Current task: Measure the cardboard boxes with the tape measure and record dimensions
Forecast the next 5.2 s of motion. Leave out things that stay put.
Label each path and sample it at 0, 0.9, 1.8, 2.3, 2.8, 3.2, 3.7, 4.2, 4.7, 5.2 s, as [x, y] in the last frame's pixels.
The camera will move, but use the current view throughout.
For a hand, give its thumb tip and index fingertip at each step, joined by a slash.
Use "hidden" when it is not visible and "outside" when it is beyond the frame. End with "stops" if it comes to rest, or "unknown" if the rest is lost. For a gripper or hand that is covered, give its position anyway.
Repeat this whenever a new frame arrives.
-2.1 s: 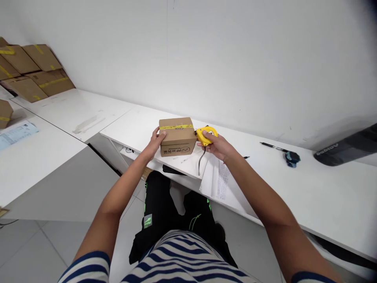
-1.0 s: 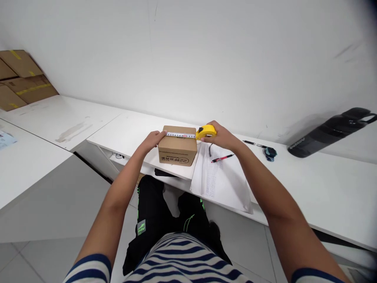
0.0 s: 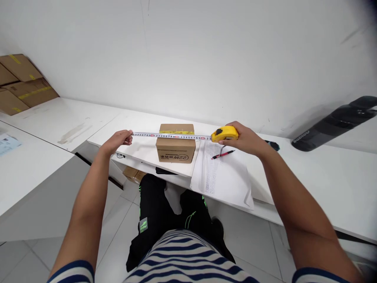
small cardboard box with yellow tape: [176, 143] [181, 139] [167, 141] [166, 145] [165, 148] [165, 143] [164, 142] [161, 141] [163, 142] [159, 133]
yellow tape measure: [225, 134] [174, 147] [198, 136] [169, 123] [144, 126] [175, 125] [197, 127] [182, 123] [183, 127] [196, 143]
left hand: [134, 132]/[131, 139] [180, 122]/[175, 128] [161, 116]/[162, 125] unknown
right hand: [219, 141]/[223, 132] [164, 147]/[167, 135] [196, 129]/[198, 126] [165, 128]/[169, 115] [143, 131]/[139, 120] [172, 130]/[169, 119] [196, 132]/[193, 120] [181, 129]/[181, 114] [182, 132]/[187, 120] [199, 138]/[196, 142]

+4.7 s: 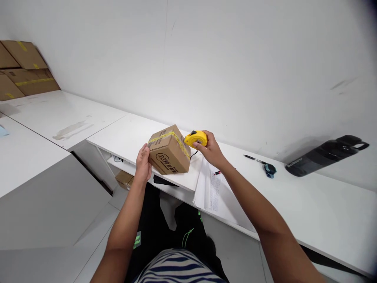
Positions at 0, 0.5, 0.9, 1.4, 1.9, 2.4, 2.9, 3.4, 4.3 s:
small cardboard box with yellow tape: [169, 150] [167, 141] [167, 138] stops
yellow tape measure: [196, 139] [206, 157] [212, 166] [215, 172] [216, 171] [218, 170] [218, 169] [218, 170] [210, 174]
red and black pen: [219, 172] [219, 172] [231, 164] [251, 177] [249, 177] [250, 177] [249, 177] [249, 177] [231, 172]
left hand: [148, 148]/[148, 144] [181, 151]/[165, 138] [215, 166]/[213, 167] [219, 178]/[217, 173] [219, 178]/[218, 169] [220, 177]/[223, 164] [220, 177]/[222, 165] [220, 175]/[221, 165] [213, 177]/[209, 171]
right hand: [195, 144]/[199, 133] [210, 152]/[205, 156] [235, 163]/[227, 162] [241, 165]/[232, 174] [232, 170]/[235, 179] [232, 169]/[235, 179] [232, 169]/[237, 180] [232, 170]/[237, 179] [235, 167]/[235, 161]

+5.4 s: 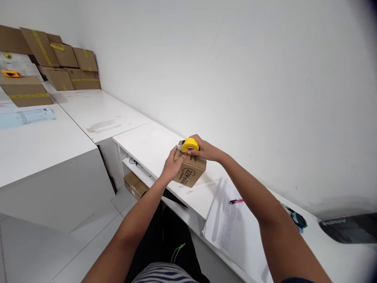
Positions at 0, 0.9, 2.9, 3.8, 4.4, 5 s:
yellow tape measure: [190, 145] [200, 139] [238, 159] [188, 148] [222, 167] [226, 164]
left hand: [183, 155]/[177, 145] [189, 164]/[174, 156] unknown
right hand: [189, 152]/[188, 141] [198, 143]/[203, 136] [233, 160]/[244, 154] [186, 153]/[191, 147] [222, 175]/[230, 172] [221, 170]/[226, 165]

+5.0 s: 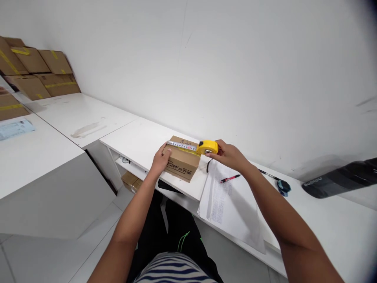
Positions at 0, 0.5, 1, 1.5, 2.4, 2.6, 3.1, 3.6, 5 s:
yellow tape measure: [208, 148] [189, 151] [212, 202] [213, 191] [213, 190] [213, 190] [210, 187] [210, 187] [217, 177]
red and black pen: [230, 178] [230, 178] [237, 174] [259, 195] [257, 192] [257, 192] [257, 192] [255, 191] [220, 180]
left hand: [169, 149]/[167, 143] [166, 166]/[148, 152] [221, 209]/[220, 198] [218, 199]/[217, 189] [218, 198]/[215, 188] [218, 198]/[215, 188] [216, 194]/[211, 178] [217, 193]/[211, 179] [208, 171]/[213, 165]
right hand: [204, 154]/[209, 149] [186, 158]/[191, 148] [237, 178]/[231, 175] [237, 185]/[238, 188] [235, 184]/[236, 194] [235, 184]/[235, 194] [237, 184]/[238, 195] [237, 185]/[240, 195] [220, 186]/[218, 161]

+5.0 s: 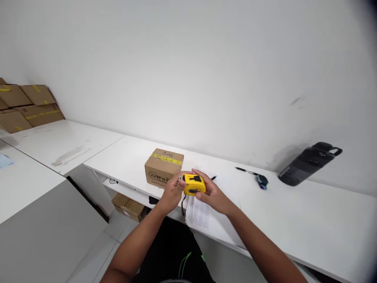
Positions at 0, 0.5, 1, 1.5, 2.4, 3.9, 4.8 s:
small cardboard box with yellow tape: [164, 168] [168, 176] [170, 171] [173, 170] [173, 175] [177, 178] [177, 174]
yellow tape measure: [193, 185] [153, 153] [191, 168] [174, 149] [177, 162] [174, 162] [202, 167]
left hand: [182, 180]/[190, 174] [153, 163]/[147, 157] [153, 164]/[153, 158] [162, 175]/[155, 168] [162, 164]/[159, 160] [170, 172]/[159, 162] [165, 169]/[162, 159]
right hand: [197, 193]/[195, 169] [148, 154]/[148, 149] [189, 170]/[186, 163] [171, 149]/[173, 144] [174, 161]/[176, 158] [169, 160]/[170, 155] [202, 169]/[196, 162]

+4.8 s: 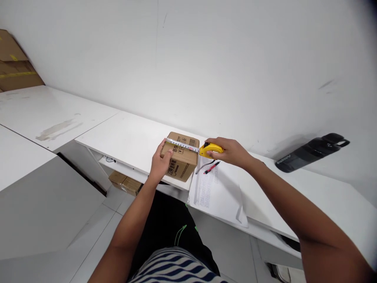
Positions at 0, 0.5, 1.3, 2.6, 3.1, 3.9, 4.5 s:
small cardboard box with yellow tape: [180, 156] [181, 157] [179, 149] stops
yellow tape measure: [211, 150] [199, 136] [212, 180] [204, 180] stops
red and black pen: [212, 167] [212, 167] [212, 167] [231, 176] stops
left hand: [170, 150]/[166, 139] [170, 151]/[163, 143] [211, 193]/[211, 175] [211, 186]/[206, 179] [212, 185]/[207, 177] [211, 186]/[202, 174] [209, 184]/[201, 173]
right hand: [211, 152]/[205, 144] [194, 138]/[194, 127] [230, 200]/[221, 168] [220, 176]/[218, 178] stops

